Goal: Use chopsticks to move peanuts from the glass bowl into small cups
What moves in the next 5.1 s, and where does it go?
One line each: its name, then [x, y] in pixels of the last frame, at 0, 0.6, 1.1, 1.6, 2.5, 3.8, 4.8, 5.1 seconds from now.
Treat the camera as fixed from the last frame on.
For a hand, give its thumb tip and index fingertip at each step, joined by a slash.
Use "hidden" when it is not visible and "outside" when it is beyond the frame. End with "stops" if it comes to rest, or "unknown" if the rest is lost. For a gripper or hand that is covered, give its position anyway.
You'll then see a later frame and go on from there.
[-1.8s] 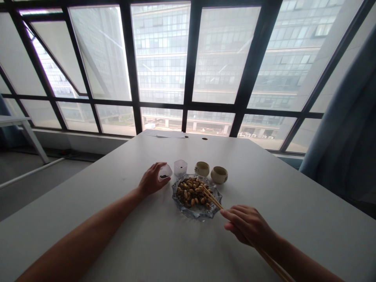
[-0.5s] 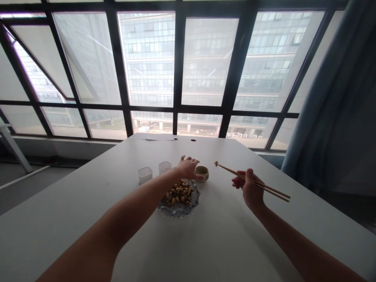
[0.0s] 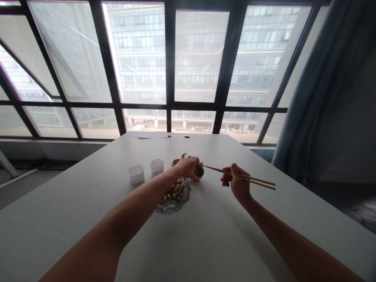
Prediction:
pair of wooden chopsticks: [239, 175] [232, 176] [199, 181] [198, 188] [200, 191] [198, 187] [194, 189] [193, 194]
beige ceramic cup: [198, 171] [195, 170] [187, 171] stops
left hand: [199, 181]/[199, 165] [196, 178]/[196, 162] [143, 165]/[142, 161] [134, 170]/[134, 167] [136, 173]/[135, 167] stops
right hand: [234, 162]/[224, 170] [232, 162]/[220, 175] [190, 172]/[192, 184] [184, 179]/[188, 190] [184, 185]/[188, 197] [186, 178]/[189, 191] [178, 181]/[185, 197] [176, 188]/[184, 203]

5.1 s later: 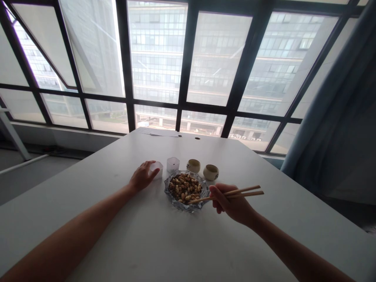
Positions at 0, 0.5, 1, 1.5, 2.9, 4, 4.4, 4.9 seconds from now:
pair of wooden chopsticks: [227, 195] [226, 198] [223, 202] [224, 197] [236, 183] [236, 182] [236, 182] [216, 178]
small dark peanut: hidden hidden hidden hidden [196, 173] [195, 173] [195, 173] [179, 162]
left hand: [158, 169]/[156, 163] [159, 169]/[156, 163] [159, 168]/[157, 162] [158, 168]/[156, 162] [158, 168]/[156, 162] [161, 170]/[156, 156] [177, 166]/[174, 153] [175, 168]/[180, 153]
right hand: [210, 187]/[215, 203] [211, 193]/[215, 206] [207, 198]/[209, 208] [213, 187]/[211, 199] [233, 171]/[226, 181] unknown

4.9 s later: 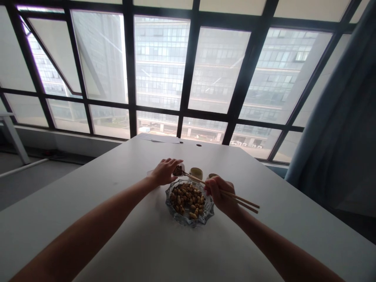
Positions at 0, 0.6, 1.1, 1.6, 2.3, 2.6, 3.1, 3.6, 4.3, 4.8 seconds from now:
pair of wooden chopsticks: [221, 191] [230, 188] [225, 189] [227, 193] [225, 193] [220, 199] [221, 194] [225, 182] [239, 205] [249, 185]
translucent plastic cup: [150, 173] [150, 173] [150, 173] [150, 173] [150, 173] [150, 173] [150, 173] [155, 178] [156, 178] [161, 180]
pale peanut: hidden hidden hidden hidden hidden hidden hidden [182, 182] [195, 173] [200, 168]
left hand: [176, 176]/[183, 162] [178, 175]/[176, 161] [161, 175]/[157, 167] [160, 180]/[155, 170] [159, 180]/[155, 169] [159, 180]/[155, 170] [160, 180]/[155, 170] [159, 180]/[155, 170] [159, 182]/[156, 168] [167, 176]/[161, 162]
right hand: [209, 180]/[207, 189] [218, 176]/[220, 194] [214, 181]/[215, 193] [211, 189]/[215, 201] [213, 184]/[211, 197] [204, 194]/[209, 208] [209, 186]/[209, 199] [224, 170]/[221, 181] [223, 191]/[220, 196] [239, 172]/[230, 179]

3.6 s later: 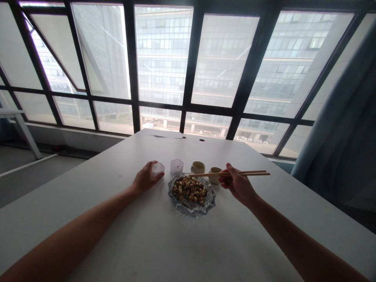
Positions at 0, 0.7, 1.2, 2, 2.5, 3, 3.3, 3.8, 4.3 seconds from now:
pair of wooden chopsticks: [227, 174] [239, 194] [251, 176] [259, 169] [243, 174] [234, 183] [230, 179] [230, 181] [222, 191]
beige ceramic cup: [198, 168] [198, 168] [198, 168] [204, 162] [206, 165] [202, 168] stops
pale peanut: [184, 174] [197, 164] [202, 160] [215, 156] hidden hidden hidden hidden hidden
left hand: [162, 173]/[158, 163] [162, 174]/[159, 161] [169, 169]/[164, 156] [203, 173]/[204, 158] [208, 175]/[206, 160] [207, 174]/[201, 163] [191, 163]/[187, 158] [160, 163]/[157, 161] [163, 170]/[158, 164]
right hand: [226, 162]/[222, 173] [224, 181]/[221, 186] [240, 163]/[231, 171] [253, 155]/[242, 164] [231, 166]/[228, 174] [220, 177]/[223, 191] [217, 173]/[217, 183] [219, 173]/[221, 187] [205, 186]/[212, 201]

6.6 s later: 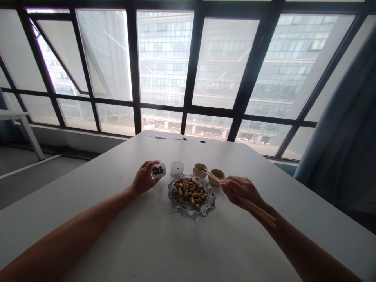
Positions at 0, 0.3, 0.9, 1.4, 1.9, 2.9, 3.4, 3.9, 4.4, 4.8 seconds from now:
pair of wooden chopsticks: [237, 196] [237, 196] [242, 187] [231, 181] [221, 169] [224, 180] [223, 184] [222, 187] [220, 188] [220, 190]
small dark peanut: [202, 169] [202, 170] [201, 170] [191, 164] hidden hidden hidden hidden hidden hidden
left hand: [160, 175]/[160, 163] [162, 176]/[157, 162] [182, 168]/[177, 157] [179, 171]/[183, 156] [179, 170]/[180, 154] [165, 168]/[161, 163] [166, 174]/[161, 164] stops
right hand: [217, 186]/[223, 191] [217, 186]/[224, 193] [226, 175]/[224, 185] [217, 170]/[213, 178] [210, 160]/[208, 171] [212, 172]/[215, 185] [207, 179]/[212, 191] [207, 184]/[213, 195] [205, 185]/[210, 197] [204, 188]/[210, 199]

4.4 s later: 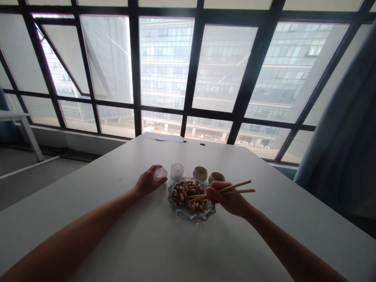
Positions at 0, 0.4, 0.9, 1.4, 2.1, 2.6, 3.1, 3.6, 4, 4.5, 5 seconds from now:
pair of wooden chopsticks: [221, 192] [220, 194] [224, 191] [224, 193] [226, 187] [224, 188] [224, 190] [235, 177] [229, 218] [232, 213] hidden
small brown peanut: hidden hidden hidden hidden hidden hidden hidden [198, 178] [192, 175] [191, 174] hidden
left hand: [165, 178]/[162, 168] [165, 178]/[162, 168] [165, 178]/[162, 168] [165, 178]/[162, 168] [165, 178]/[162, 168] [165, 178]/[163, 169] [165, 178]/[163, 169] [165, 178]/[163, 169] [165, 178]/[162, 168] [164, 178]/[162, 165] [166, 174]/[162, 158]
right hand: [206, 189]/[211, 201] [204, 191]/[211, 203] [209, 185]/[213, 198] [208, 186]/[213, 200] [212, 180]/[215, 194] [209, 182]/[214, 195] [210, 183]/[213, 196] [230, 163]/[227, 175] [207, 206]/[212, 209] [209, 201]/[210, 203] unknown

